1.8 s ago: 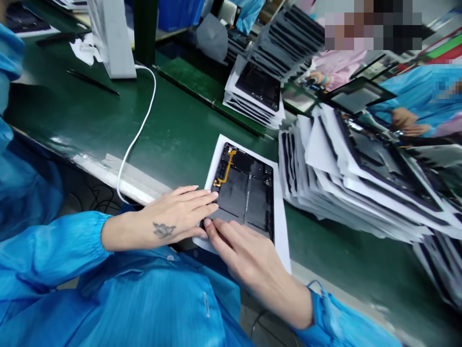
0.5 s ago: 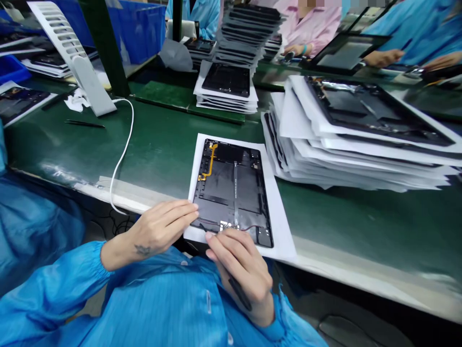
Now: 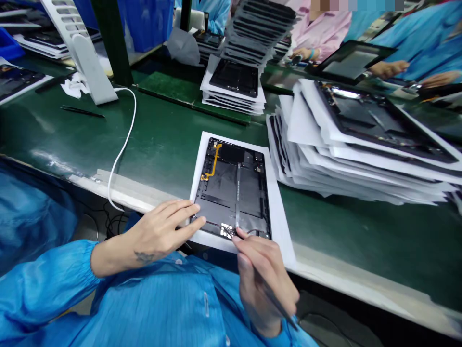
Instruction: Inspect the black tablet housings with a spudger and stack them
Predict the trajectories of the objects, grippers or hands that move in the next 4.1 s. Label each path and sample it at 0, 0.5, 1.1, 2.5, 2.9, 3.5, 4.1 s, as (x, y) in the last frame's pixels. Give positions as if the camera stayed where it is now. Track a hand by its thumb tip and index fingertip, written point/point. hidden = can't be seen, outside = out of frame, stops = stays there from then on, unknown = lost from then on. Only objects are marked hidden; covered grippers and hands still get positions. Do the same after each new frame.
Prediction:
black tablet housing on white sheet: (233, 190) (229, 185) (232, 190) (220, 117) hidden hidden (247, 70)
black tablet housing on white sheet: (379, 120) (379, 120) (379, 120) (379, 120) (379, 120) (374, 108) (377, 111)
black spudger: (273, 294) (240, 239) (272, 257) hidden hidden hidden hidden
left hand: (188, 229)/(203, 219) (191, 229)/(204, 219) (191, 225)/(200, 221) (222, 83)/(215, 85) unknown
right hand: (237, 249)/(228, 239) (215, 223)/(203, 225) (240, 235)/(230, 235) unknown

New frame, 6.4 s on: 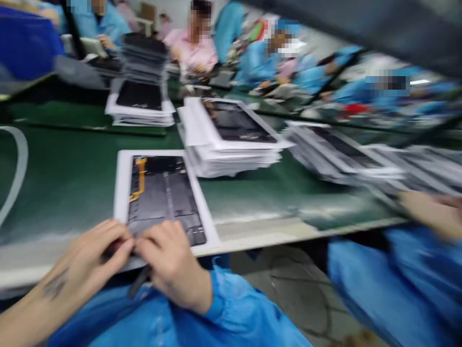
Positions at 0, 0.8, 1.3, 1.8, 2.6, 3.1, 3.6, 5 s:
black tablet housing on white sheet: (163, 200) (169, 199) (169, 200) (170, 198) (167, 199) (165, 196) (171, 196) (170, 193)
black spudger: (139, 280) (154, 258) (148, 278) (143, 275) (165, 268) hidden hidden hidden
right hand: (142, 249)/(138, 249) (140, 237)/(135, 244) (149, 243)/(131, 239) (143, 244)/(127, 242) (146, 253)/(132, 236) (177, 235)/(161, 210) (154, 238)/(130, 239) (140, 243)/(130, 243)

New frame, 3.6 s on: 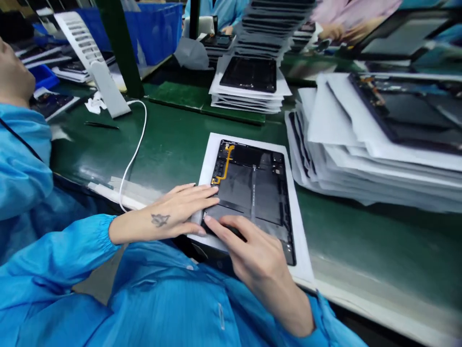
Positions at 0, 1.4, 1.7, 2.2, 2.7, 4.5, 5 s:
black tablet housing on white sheet: (251, 196) (247, 191) (244, 195) (247, 195) (248, 193) (243, 199) (250, 72)
black spudger: hidden hidden (300, 272) (240, 296) (253, 241) (295, 276) hidden
left hand: (202, 232)/(223, 200) (200, 230)/(213, 205) (184, 219)/(199, 213) (190, 222)/(208, 220) (202, 236)/(216, 223) (221, 183)/(206, 160) (256, 28)/(247, 34)
right hand: (232, 232)/(208, 220) (220, 229)/(207, 223) (276, 249)/(241, 226) (225, 250)/(212, 234) (228, 227)/(216, 228) (265, 246)/(252, 242) unknown

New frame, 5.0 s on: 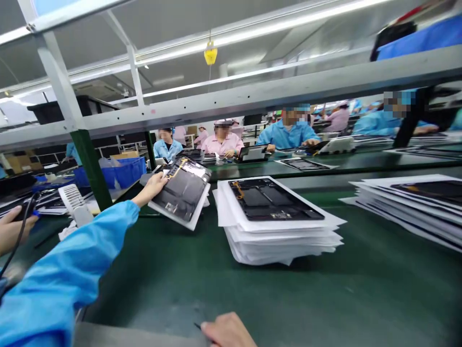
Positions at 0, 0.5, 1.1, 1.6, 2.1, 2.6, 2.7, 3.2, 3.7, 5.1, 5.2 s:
black tablet housing on white sheet: (273, 200) (273, 200) (262, 200) (254, 196) (205, 293) (205, 302) (207, 302) (207, 302) (203, 300) stops
black spudger: hidden hidden (270, 229) (264, 223) outside outside outside outside outside outside outside
left hand: (172, 178)/(171, 179) (187, 182)/(185, 174) (211, 221)/(220, 222) (244, 187)/(245, 197) (170, 296)/(174, 276) outside outside outside outside (149, 346)/outside (149, 346)/outside

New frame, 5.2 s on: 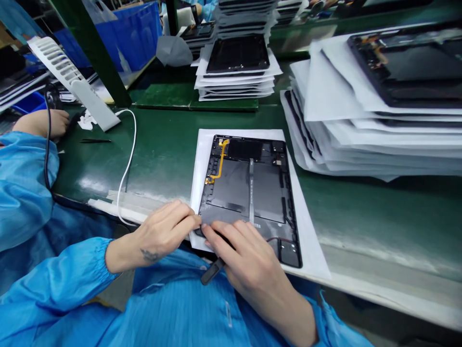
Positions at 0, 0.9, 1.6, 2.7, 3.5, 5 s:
black tablet housing on white sheet: (249, 195) (245, 196) (249, 195) (249, 197) (233, 193) (224, 186)
black spudger: (213, 269) (210, 268) (213, 266) (207, 269) (229, 225) hidden
left hand: (193, 223)/(200, 223) (197, 218)/(201, 225) (195, 223)/(202, 222) (186, 225)/(198, 218) (197, 229)/(209, 209) (207, 236)/(216, 212)
right hand: (215, 239)/(202, 228) (213, 239)/(200, 227) (214, 231)/(204, 233) (216, 238)/(201, 224) (241, 232)/(222, 218) (215, 235)/(207, 232)

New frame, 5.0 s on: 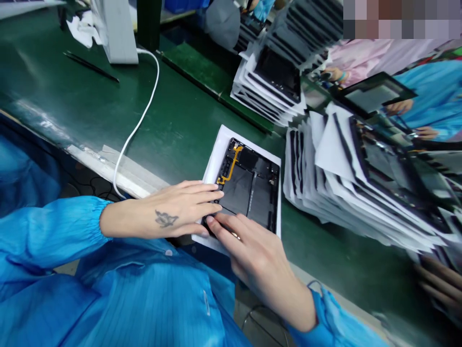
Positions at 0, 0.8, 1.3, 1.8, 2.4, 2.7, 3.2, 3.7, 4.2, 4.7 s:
black tablet housing on white sheet: (245, 191) (251, 202) (270, 214) (259, 206) (250, 202) (253, 199) (252, 196) (250, 200) (252, 199) (256, 203)
black spudger: hidden hidden (332, 342) (248, 282) (257, 298) (269, 255) (259, 254) (285, 283) (270, 310) (310, 304)
left hand: (209, 231)/(224, 211) (200, 229)/(218, 207) (192, 220)/(208, 217) (200, 223)/(213, 221) (201, 226)/(214, 223) (202, 239)/(218, 225) (201, 239)/(213, 227) (210, 231)/(213, 228) (219, 239)/(227, 230) (211, 228)/(227, 231)
right hand: (224, 233)/(207, 226) (245, 233)/(224, 218) (319, 346)/(262, 263) (232, 261)/(231, 256) (240, 269)/(244, 256) (235, 233)/(229, 234) (225, 231)/(217, 233) (248, 250)/(239, 251) (238, 261)/(228, 251) (264, 265)/(253, 256)

